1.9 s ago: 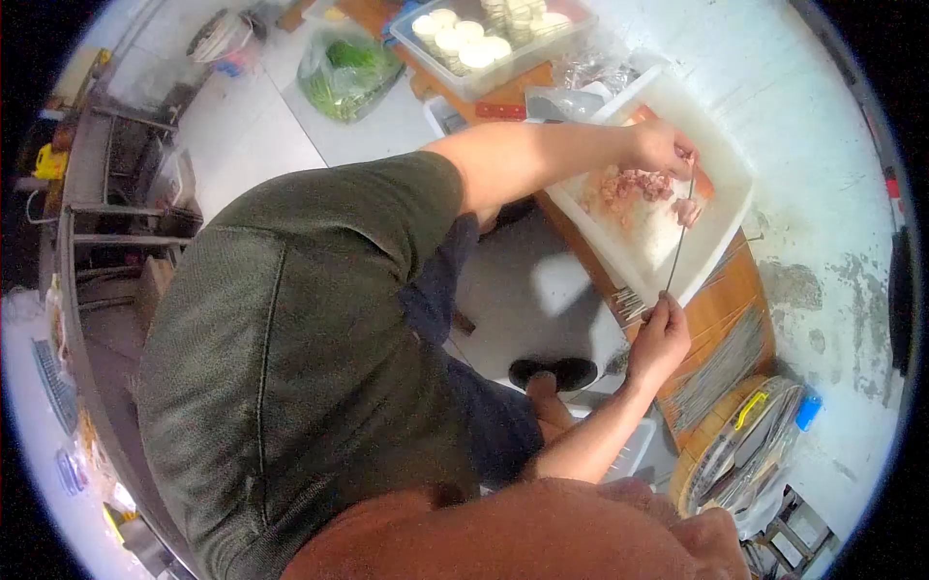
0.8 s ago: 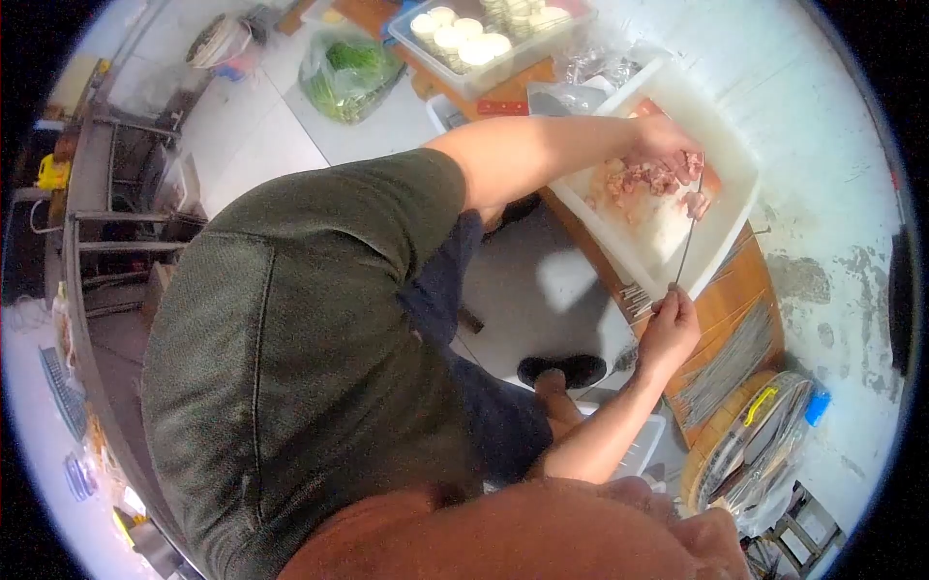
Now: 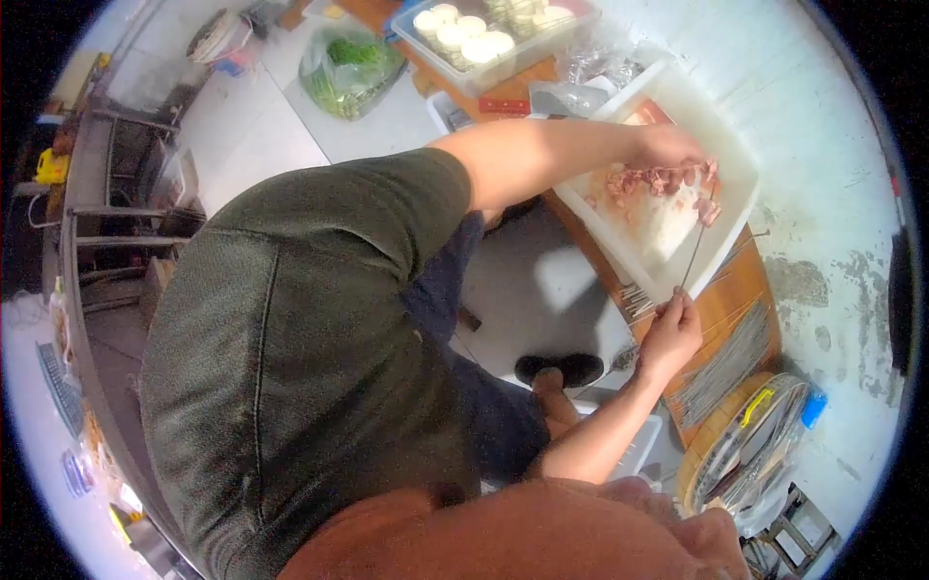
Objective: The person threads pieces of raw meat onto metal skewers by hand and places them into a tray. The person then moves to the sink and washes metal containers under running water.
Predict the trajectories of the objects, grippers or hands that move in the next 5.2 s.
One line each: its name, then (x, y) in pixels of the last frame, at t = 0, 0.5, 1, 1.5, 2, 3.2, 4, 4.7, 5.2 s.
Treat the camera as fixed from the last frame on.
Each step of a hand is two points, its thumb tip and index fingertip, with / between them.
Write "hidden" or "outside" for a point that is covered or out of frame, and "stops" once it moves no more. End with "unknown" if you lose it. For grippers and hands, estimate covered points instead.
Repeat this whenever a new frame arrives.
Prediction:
metal skewer with meat: (701, 233) (693, 226) (678, 225) (674, 221) (687, 222) (684, 216) (690, 212) (695, 204) (693, 204)
piece of raw meat: (708, 173) (697, 171) (700, 143) (698, 143) (700, 145) (697, 146) (701, 162) (703, 181) (694, 197)
left hand: (700, 171)/(699, 181) (704, 166)/(713, 178) (702, 147)/(705, 158) (701, 150)/(699, 163) (704, 152)/(701, 165) (704, 143)/(700, 164) (704, 183)/(708, 179) (714, 179)/(712, 189) (703, 199)/(693, 207)
right hand: (677, 295)/(673, 290) (674, 290)/(670, 283) (665, 296)/(664, 291) (661, 291)/(660, 285) (667, 290)/(662, 283) (663, 284)/(661, 277) (666, 280)/(662, 274) (673, 264)/(664, 260) (670, 255)/(661, 250)

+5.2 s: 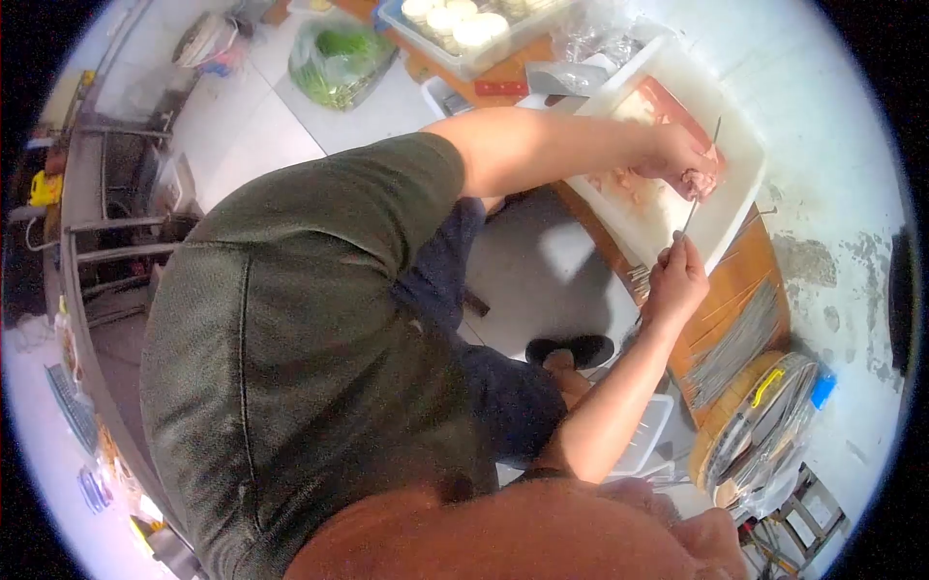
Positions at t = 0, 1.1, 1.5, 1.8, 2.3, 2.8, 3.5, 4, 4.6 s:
metal skewer with meat: (701, 184) (758, 249) (761, 256) (761, 259) (760, 252) (753, 246) (700, 213) (689, 199) (691, 192)
piece of raw meat: (701, 177) (774, 227) (777, 235) (776, 238) (773, 231) (763, 229) (705, 196) (692, 184) (692, 178)
piece of raw meat: hidden hidden hidden hidden hidden (665, 130) (698, 115) (703, 118) (707, 124)
left hand: (710, 179)/(701, 187) (685, 164)/(683, 162) (669, 128)/(663, 124) (659, 120)/(656, 115) (657, 145)/(655, 143) (672, 133)/(666, 130) (705, 109)/(701, 114) (706, 110)/(702, 119) (703, 119)/(713, 126)
right hand: (679, 237)/(670, 232) (722, 302)/(719, 288) (722, 311)/(718, 297) (720, 314)/(714, 300) (722, 306)/(717, 293) (716, 301)/(711, 288) (679, 284)/(674, 274) (674, 273)/(672, 266) (674, 270)/(672, 264)

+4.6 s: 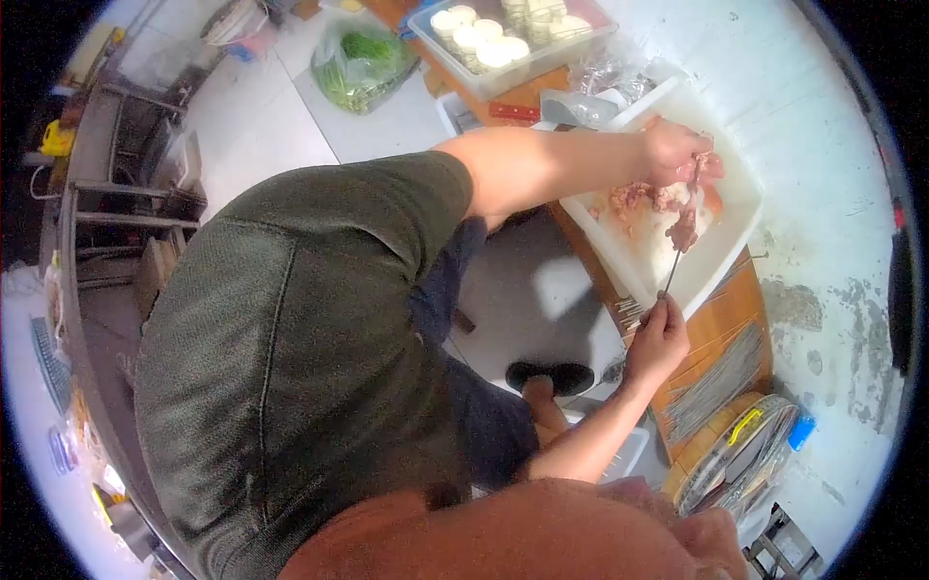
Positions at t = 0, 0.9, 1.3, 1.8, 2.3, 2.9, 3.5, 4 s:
left hand: (705, 160)/(714, 168) (709, 154)/(717, 156) (706, 150)/(712, 150) (709, 157)/(712, 157) (709, 142)/(714, 150) (716, 144)/(718, 160) (713, 152)/(714, 164) (714, 174)/(713, 186)
right hand: (662, 302)/(660, 297) (660, 301)/(658, 294) (662, 300)/(661, 294) (661, 296)/(662, 290) (660, 292)/(659, 288) (664, 291)/(666, 287) (659, 286)/(658, 279) (665, 284)/(662, 276)

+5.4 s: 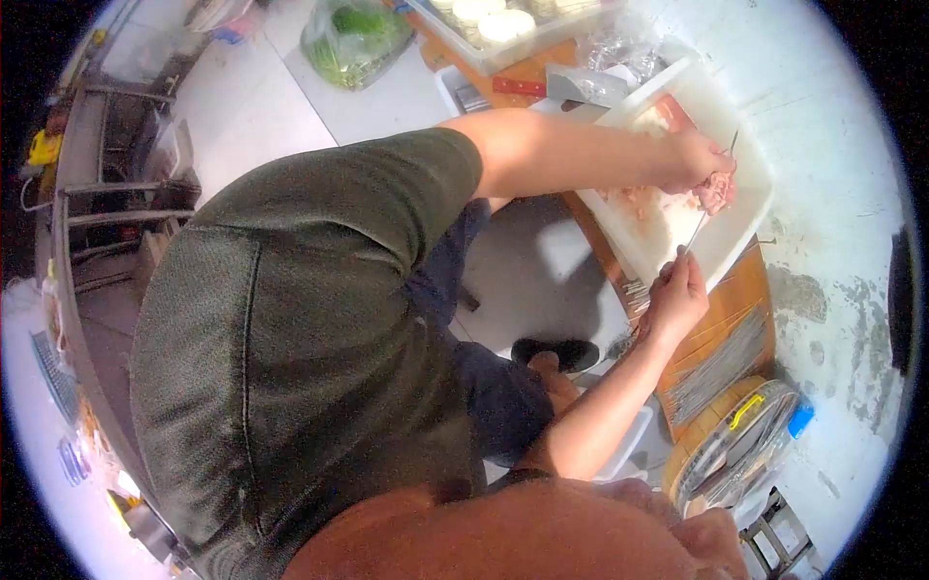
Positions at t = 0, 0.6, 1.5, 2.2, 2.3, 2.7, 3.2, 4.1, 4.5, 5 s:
metal skewer with meat: hidden hidden hidden hidden hidden hidden (711, 288) (704, 225) (707, 231) (704, 235)

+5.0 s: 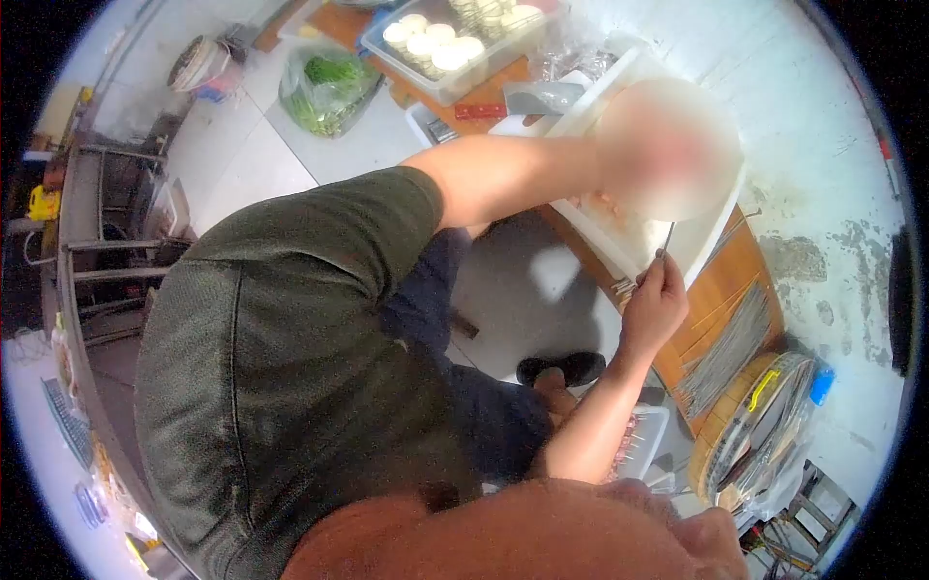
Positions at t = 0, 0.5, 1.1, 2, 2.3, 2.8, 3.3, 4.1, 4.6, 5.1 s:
metal skewer with meat: (675, 215) (673, 216) (676, 214) (672, 209) (673, 204) (669, 201) (680, 189) (742, 241) (730, 237) (671, 210)
piece of raw meat: hidden hidden hidden hidden (691, 167) (691, 172) (692, 177) (759, 211) (745, 207) (679, 177)
piece of raw meat: hidden hidden hidden hidden hidden hidden hidden hidden (653, 134) (674, 127)
left hand: (689, 176)/(695, 158) (685, 173)/(698, 172) (692, 168)/(697, 169) (689, 166)/(694, 165) (693, 158)/(695, 158) (692, 143)/(698, 154) (692, 175)/(696, 178) (633, 138)/(630, 133) (662, 133)/(659, 137) (675, 119)/(683, 126)
right hand: (659, 261)/(658, 253) (659, 258)/(658, 249) (661, 257)/(660, 249) (657, 257)/(656, 250) (657, 255)/(656, 249) (653, 248)/(649, 244) (661, 242)/(656, 235) (710, 297)/(705, 285) (698, 297)/(693, 287) (654, 283)/(649, 273)

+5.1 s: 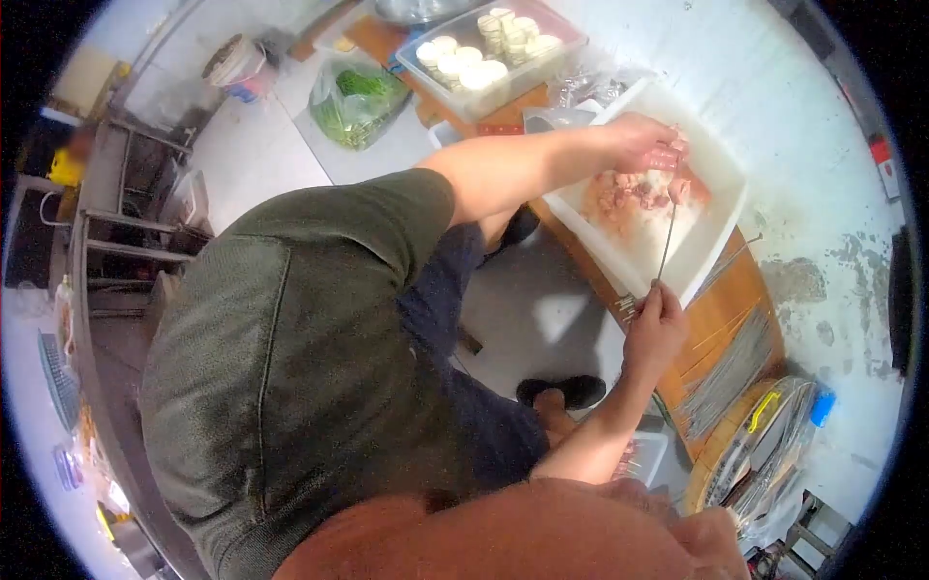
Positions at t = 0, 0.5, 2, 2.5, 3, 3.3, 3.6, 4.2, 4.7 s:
metal skewer with meat: (672, 220) (681, 217) (678, 212) (676, 207) (686, 201) (700, 218) (727, 238) (731, 257) (728, 257)
piece of raw meat: (679, 190) (691, 185) (684, 183) (682, 177) (688, 201) (702, 216) (727, 238) (734, 255) (730, 256)
piece of raw meat: (676, 146) (690, 153) (690, 156) (684, 148) (691, 187) (707, 197) (733, 218) (741, 237) (737, 238)
left hand: (677, 139)/(684, 146) (691, 153)/(696, 166) (696, 157)/(692, 170) (691, 156)/(685, 164) (698, 185)/(688, 202) (679, 160)/(679, 171) (639, 176)/(636, 173) (632, 179)/(629, 175) (635, 196)/(630, 187)
right hand: (656, 289)/(652, 281) (662, 279)/(658, 272) (658, 274)/(655, 268) (657, 273)/(654, 266) (665, 258)/(659, 251) (680, 270)/(674, 266) (698, 293)/(695, 285) (702, 309)/(699, 303) (699, 311)/(696, 303)

